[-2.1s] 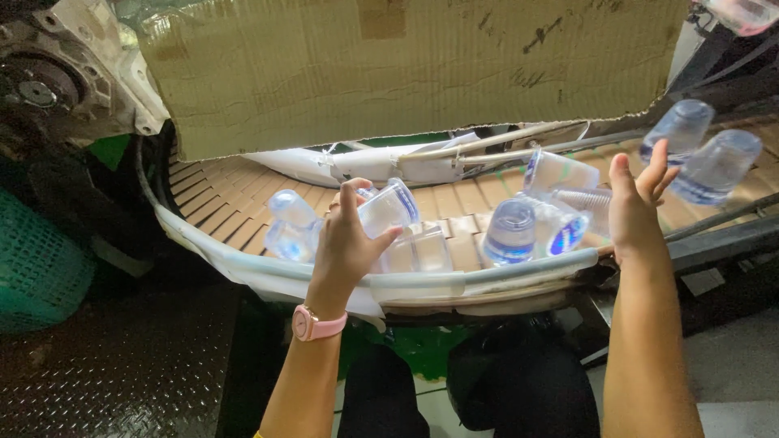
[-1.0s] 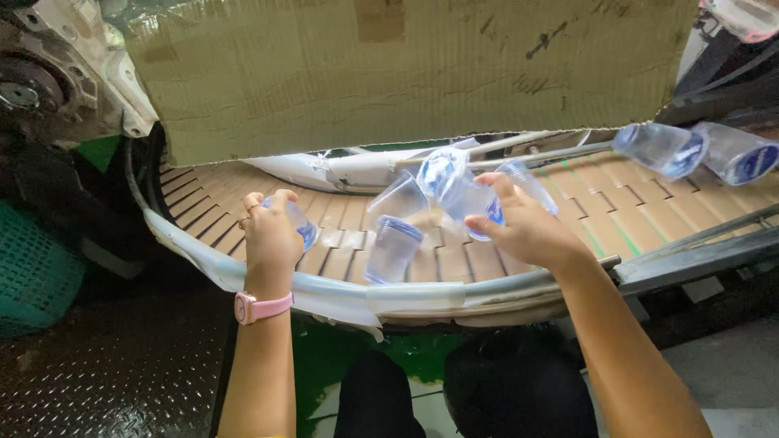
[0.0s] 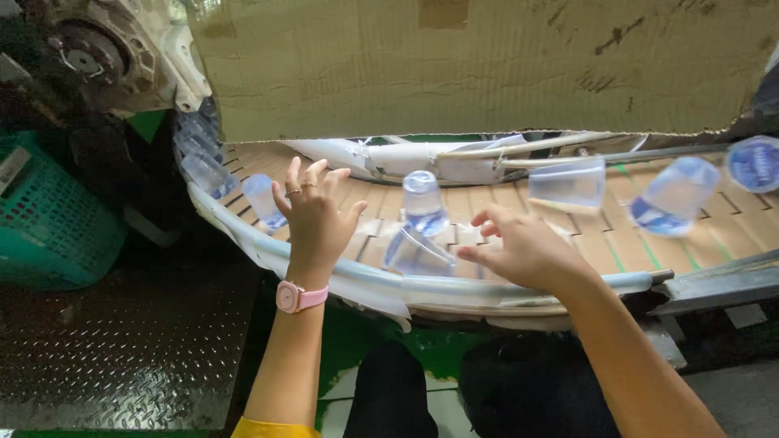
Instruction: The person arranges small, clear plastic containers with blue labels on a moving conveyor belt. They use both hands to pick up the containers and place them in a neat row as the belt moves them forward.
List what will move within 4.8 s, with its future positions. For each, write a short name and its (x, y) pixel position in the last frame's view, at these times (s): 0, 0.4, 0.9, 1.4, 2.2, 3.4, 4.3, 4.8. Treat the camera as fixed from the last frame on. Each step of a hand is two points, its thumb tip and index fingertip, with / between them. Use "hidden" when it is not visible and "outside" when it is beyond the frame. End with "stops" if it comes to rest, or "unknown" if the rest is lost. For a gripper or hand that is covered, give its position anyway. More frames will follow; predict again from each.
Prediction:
clear cup with blue label: (417, 253) (524, 215) (640, 167) hidden hidden hidden hidden hidden
clear cup with blue label: hidden hidden hidden hidden hidden (362, 224) (433, 200) (433, 200)
clear cup with blue label: hidden hidden hidden hidden hidden (595, 195) (646, 172) hidden
left hand: (362, 207)/(346, 175) (277, 186)/(299, 156) (330, 204)/(353, 165) (334, 201)/(355, 172) (408, 225)/(382, 204) (370, 225)/(356, 192) (322, 206)/(312, 177) (323, 214)/(329, 188)
right hand: (466, 258)/(478, 231) (511, 218)/(509, 204) (542, 248)/(534, 188) (668, 232)/(634, 234) outside (619, 212)/(635, 171) (629, 207)/(625, 180) (528, 262)/(528, 231)

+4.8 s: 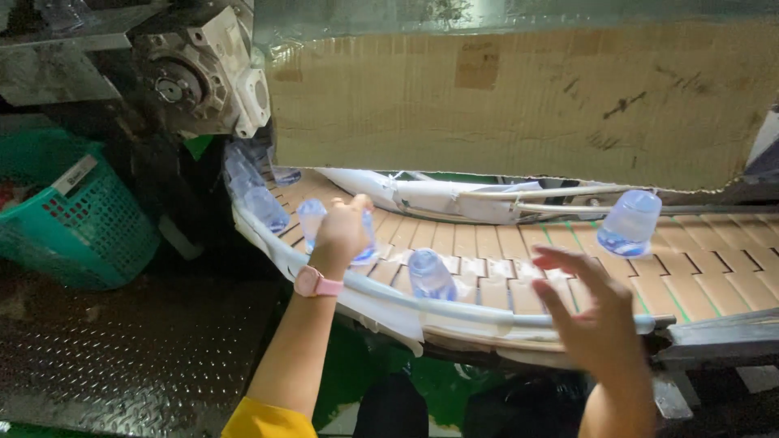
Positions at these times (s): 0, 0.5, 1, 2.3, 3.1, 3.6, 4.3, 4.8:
clear cup with blue label: hidden hidden hidden (411, 233) (410, 228) (458, 216) (458, 216) hidden
left hand: (357, 232)/(365, 210) (404, 200)/(389, 169) (395, 203)/(382, 208) (425, 238)/(404, 212) (410, 233)/(407, 195) (402, 224)/(394, 193) (441, 254)/(423, 192) (493, 260)/(502, 220)
right hand: (538, 280)/(540, 255) (576, 257)/(578, 237) (631, 260)/(608, 273) (685, 225)/(711, 215) (567, 250)/(581, 270) (529, 260)/(533, 229) (545, 265)/(547, 232) (546, 301)/(542, 292)

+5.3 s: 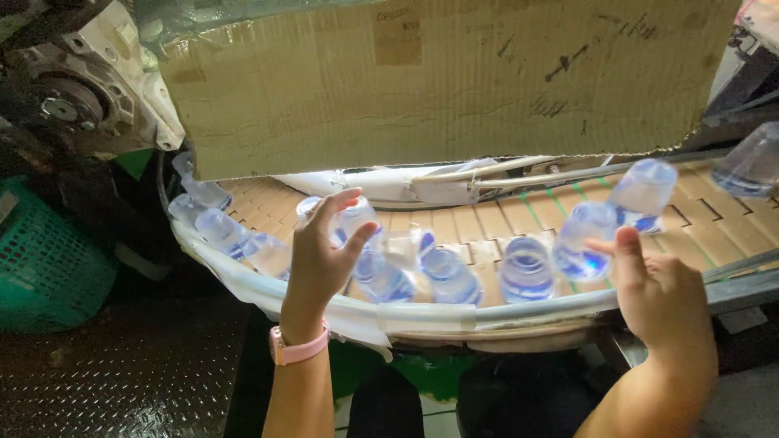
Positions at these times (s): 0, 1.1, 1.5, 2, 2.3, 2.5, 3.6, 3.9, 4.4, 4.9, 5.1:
clear cup with blue label: hidden (393, 275) (337, 236) (347, 248) (353, 245) (344, 239) hidden hidden hidden hidden hidden
clear cup with blue label: hidden hidden (408, 270) (408, 270) (489, 234) (538, 212) hidden hidden hidden hidden hidden
left hand: (376, 230)/(359, 195) (399, 284)/(382, 255) (357, 240)/(318, 219) (354, 258)/(346, 219) (354, 257)/(352, 213) (348, 248)/(338, 208) (421, 255)/(396, 184) (369, 236)/(355, 204) (339, 223)/(329, 218) (353, 233)/(336, 224) (380, 258)/(353, 226)
right hand: (630, 231)/(588, 265) (751, 223)/(759, 198) (707, 210)/(659, 170) (566, 228)/(604, 196) (514, 249)/(526, 213) (521, 237)/(571, 182) (459, 318)/(453, 276) (583, 240)/(595, 239) (636, 222)/(608, 237) (751, 221)/(746, 196) (734, 213)/(740, 187)

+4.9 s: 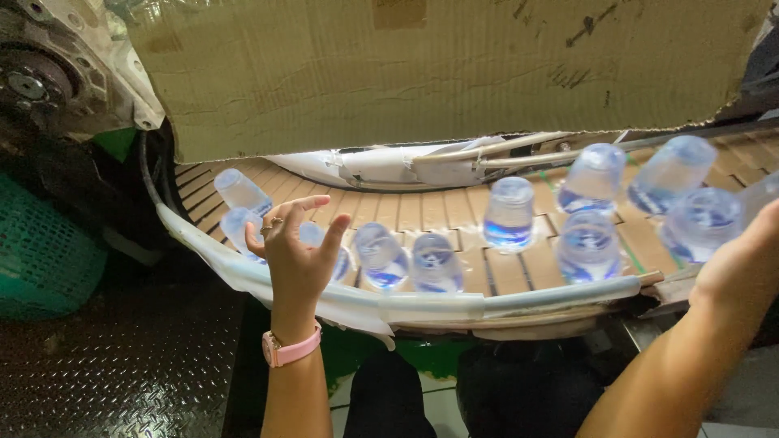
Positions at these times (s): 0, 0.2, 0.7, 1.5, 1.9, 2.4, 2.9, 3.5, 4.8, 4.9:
clear cup with blue label: hidden hidden (450, 263) (568, 234) (549, 197) hidden hidden hidden hidden hidden
left hand: (349, 220)/(330, 209) (380, 247)/(349, 212) (399, 271)/(386, 225) (381, 248)/(356, 208) (377, 241)/(354, 207) (301, 227)/(292, 215) (350, 237)/(331, 220) (330, 219)/(348, 178) (404, 273)/(370, 242) (399, 266)/(365, 254)
right hand: outside (774, 194)/(776, 164) (758, 195)/(768, 156) (561, 254)/(581, 213) (564, 215)/(579, 208) (538, 210)/(591, 166) (533, 277)/(537, 205) (614, 252)/(582, 266) (774, 193)/(778, 161) outside/(768, 160)

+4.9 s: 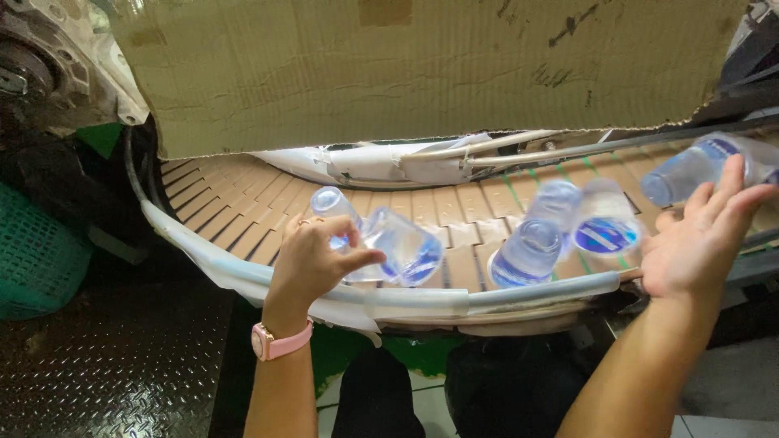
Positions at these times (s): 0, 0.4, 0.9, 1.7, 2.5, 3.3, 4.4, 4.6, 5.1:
clear cup with blue label: hidden hidden (541, 212) (596, 187) (587, 181) hidden hidden hidden hidden
clear cup with blue label: hidden hidden hidden hidden hidden hidden (288, 250) (371, 225) (338, 223)
left hand: (382, 259)/(351, 248) (377, 247)/(349, 195) (373, 240)/(352, 202) (354, 235)/(318, 201) (331, 237)/(300, 205) (337, 230)/(305, 205) (404, 273)/(378, 217) (386, 258)/(353, 189) (325, 220)/(332, 198)
right hand: (768, 199)/(741, 157) (696, 173)/(693, 175) (571, 204)/(568, 200) (574, 217)/(629, 185) (591, 215)/(589, 235) (737, 187)/(720, 174) (639, 171)/(642, 168) (588, 177)/(622, 146) (491, 218)/(511, 219)

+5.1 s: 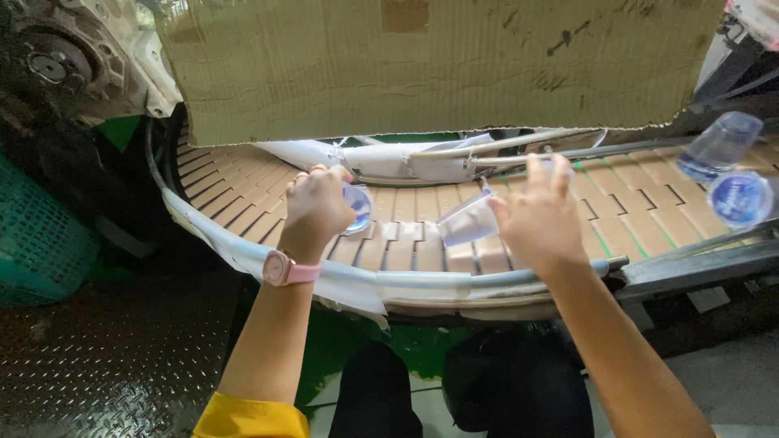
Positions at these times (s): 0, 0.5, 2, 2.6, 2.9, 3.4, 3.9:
clear cup with blue label: (469, 219) (414, 226) hidden hidden hidden hidden hidden
clear cup with blue label: hidden hidden hidden hidden hidden (378, 235) (343, 204)
left hand: (343, 203)/(349, 184) (408, 257)/(408, 215) (398, 210)/(385, 170) (299, 191)/(315, 151) (296, 180)/(301, 162) (389, 221)/(365, 220) (369, 200)/(330, 185)
right hand: (493, 203)/(511, 207) (451, 229)/(444, 217) (527, 209)/(543, 196) (608, 199)/(601, 213) (754, 171)/(749, 162) (728, 176)/(745, 168) (718, 176)/(696, 147)

